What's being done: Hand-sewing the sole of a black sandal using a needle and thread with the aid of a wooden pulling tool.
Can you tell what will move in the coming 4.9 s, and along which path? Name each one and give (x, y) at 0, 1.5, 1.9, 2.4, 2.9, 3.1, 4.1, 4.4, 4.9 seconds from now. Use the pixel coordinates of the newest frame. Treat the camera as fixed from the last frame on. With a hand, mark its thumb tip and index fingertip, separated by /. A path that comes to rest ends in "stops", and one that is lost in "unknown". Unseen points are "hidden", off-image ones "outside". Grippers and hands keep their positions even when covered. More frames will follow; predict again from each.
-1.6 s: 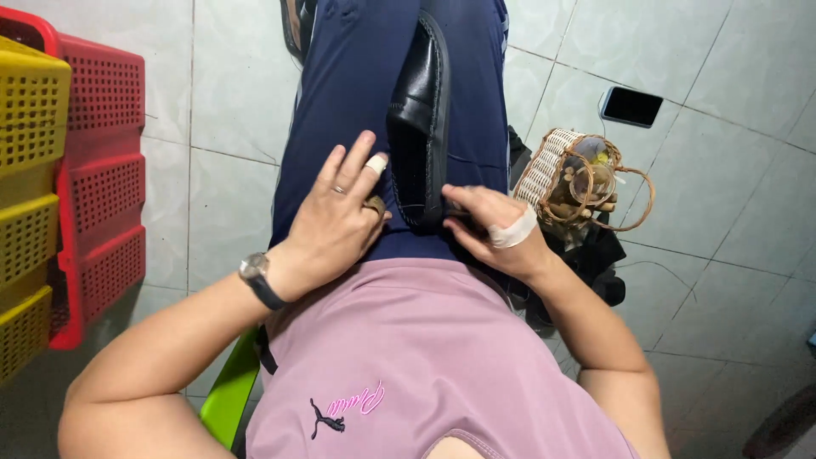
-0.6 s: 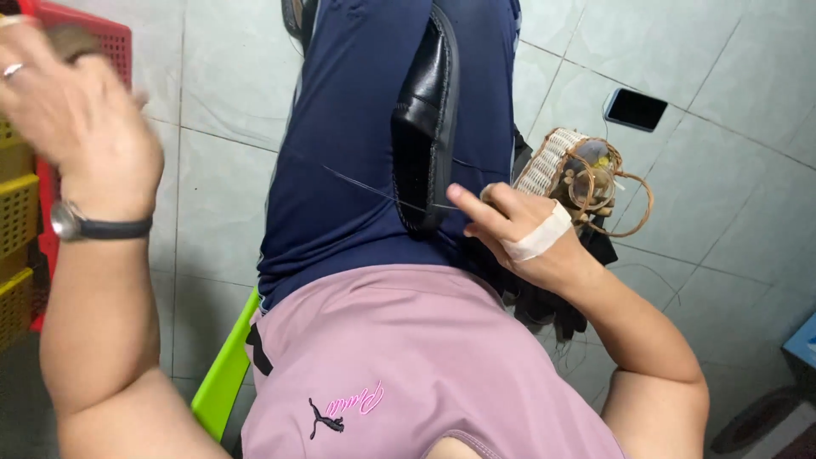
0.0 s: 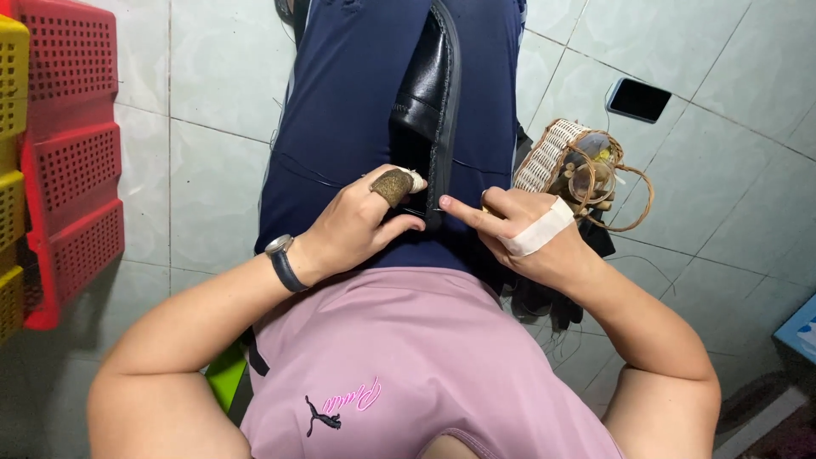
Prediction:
wooden-handled sewing awl: (488, 203) (461, 215) (500, 209) (537, 219) (528, 222) (523, 223) (785, 331) (507, 230) (512, 217)
thin dark sewing thread: (319, 177) (308, 215) (321, 185) (502, 210) (499, 216) (337, 161) (329, 152) (482, 186) (468, 205)
left hand: (428, 219)/(420, 187) (419, 217)/(426, 199) (435, 229)/(436, 184) (474, 232)/(457, 190) (478, 217)/(451, 191) (481, 226)/(453, 189) (449, 240)/(478, 172) (455, 235)/(448, 172) (425, 236)/(405, 232)
right hand: (482, 217)/(446, 199) (452, 222)/(446, 199) (495, 227)/(467, 203) (534, 224)/(533, 199) (547, 210)/(536, 196) (545, 203)/(525, 199) outside (480, 220)/(486, 206) (484, 206)/(487, 202)

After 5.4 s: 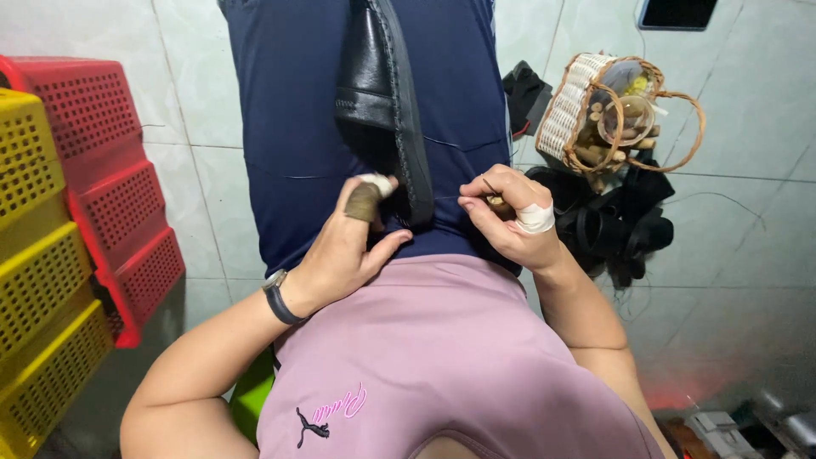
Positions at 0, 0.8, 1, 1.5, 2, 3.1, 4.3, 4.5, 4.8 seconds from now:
black leather sandal: (381, 107) (394, 104) (394, 104) (382, 112) (379, 112) (383, 113) (338, 110) (337, 111) (342, 117)
wooden-handled sewing awl: (497, 204) (482, 198) (481, 192) (486, 200) (483, 200) (468, 207) (379, 211) (378, 210) (396, 217)
thin dark sewing thread: (446, 198) (306, 189) (318, 195) (428, 196) (421, 199) (301, 199) (437, 145) stops
left hand: (413, 233)/(396, 181) (397, 245)/(383, 222) (398, 278)/(407, 272) (410, 231)/(380, 214) (412, 227)/(376, 224) outside (326, 244)/(307, 180) (327, 246)/(308, 180) (336, 250)/(323, 186)
right hand: (464, 198)/(461, 193) (453, 196)/(451, 191) (453, 191)/(451, 186) (457, 200)/(453, 197) (455, 199)/(452, 198) (441, 207)/(434, 170) (374, 228)/(336, 212) (375, 228)/(337, 210) (387, 232)/(350, 215)

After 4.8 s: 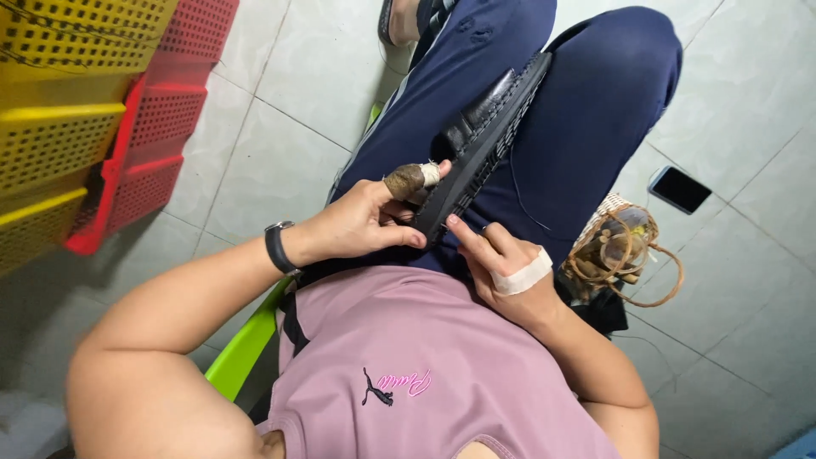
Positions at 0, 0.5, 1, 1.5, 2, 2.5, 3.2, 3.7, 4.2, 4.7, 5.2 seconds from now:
black leather sandal: (482, 143) (486, 134) (482, 143) (482, 168) (481, 169) (480, 167) (481, 168) (478, 166) (478, 168) (484, 160) (482, 161)
wooden-handled sewing awl: (486, 238) (478, 245) (470, 251) (463, 257) (472, 258) (463, 254) (468, 257) hidden hidden hidden (533, 280)
thin dark sewing thread: (516, 198) (516, 198) (433, 225) (418, 245) (428, 245) (421, 239) (430, 247) (425, 250) (430, 248) (522, 204) (480, 252)
left hand: (434, 241)/(445, 186) (439, 248)/(440, 206) (430, 257)/(443, 198) (382, 254)/(376, 243) (421, 244)/(424, 228) (363, 247)/(420, 189) (404, 269)/(416, 265) (418, 255)/(426, 227) (428, 248)/(431, 229) (468, 272)/(481, 211) (468, 277)/(476, 218)
right hand: (467, 248)/(449, 220) (460, 238)/(444, 209) (450, 244)/(435, 216) (453, 261)/(462, 239) (452, 264)/(463, 236) (456, 258)/(466, 239) (459, 264)/(464, 240) (469, 266)/(460, 242) (472, 265)/(460, 238) (487, 272)/(466, 240) (521, 285)/(498, 256)

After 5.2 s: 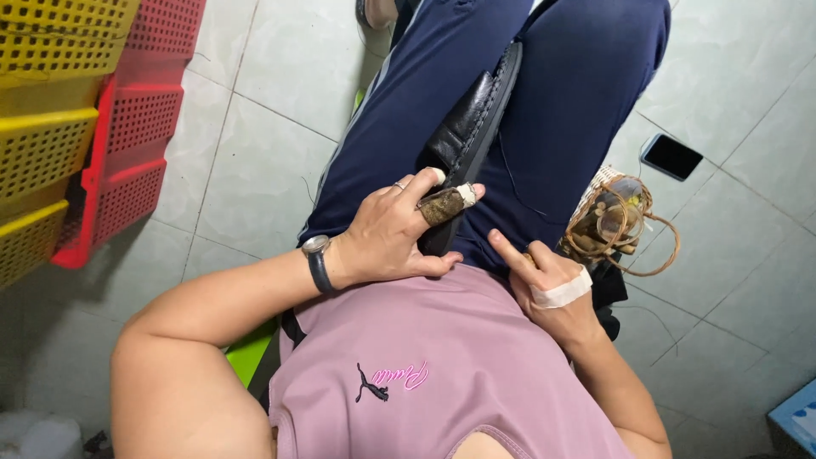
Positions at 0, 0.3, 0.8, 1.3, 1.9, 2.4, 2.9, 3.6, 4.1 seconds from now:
black leather sandal: (469, 140) (469, 138) (467, 133) (475, 141) (486, 143) (485, 139) (484, 137) (487, 140) (507, 140)
wooden-handled sewing awl: (529, 259) (520, 259) (507, 259) (793, 326) (558, 287) (569, 255) (683, 265) (559, 245) (548, 244)
thin dark sewing thread: (474, 235) (471, 232) (464, 231) (504, 262) (502, 273) (521, 256) (530, 223) (508, 255) hidden
left hand: (463, 260)/(467, 200) (466, 263)/(468, 195) (456, 251)/(466, 191) (477, 269)/(478, 157) (482, 270)/(498, 173) (483, 264)/(496, 175) (480, 264)/(496, 171) (484, 266)/(497, 180) (498, 282)/(528, 185)
right hand: (517, 264)/(492, 237) (489, 255)/(483, 222) (508, 231)/(492, 235) (754, 298)/(782, 275) (520, 286)/(520, 276) (592, 238)/(577, 241) (673, 222)/(654, 229) (542, 243)/(534, 246) (503, 259)/(542, 193)

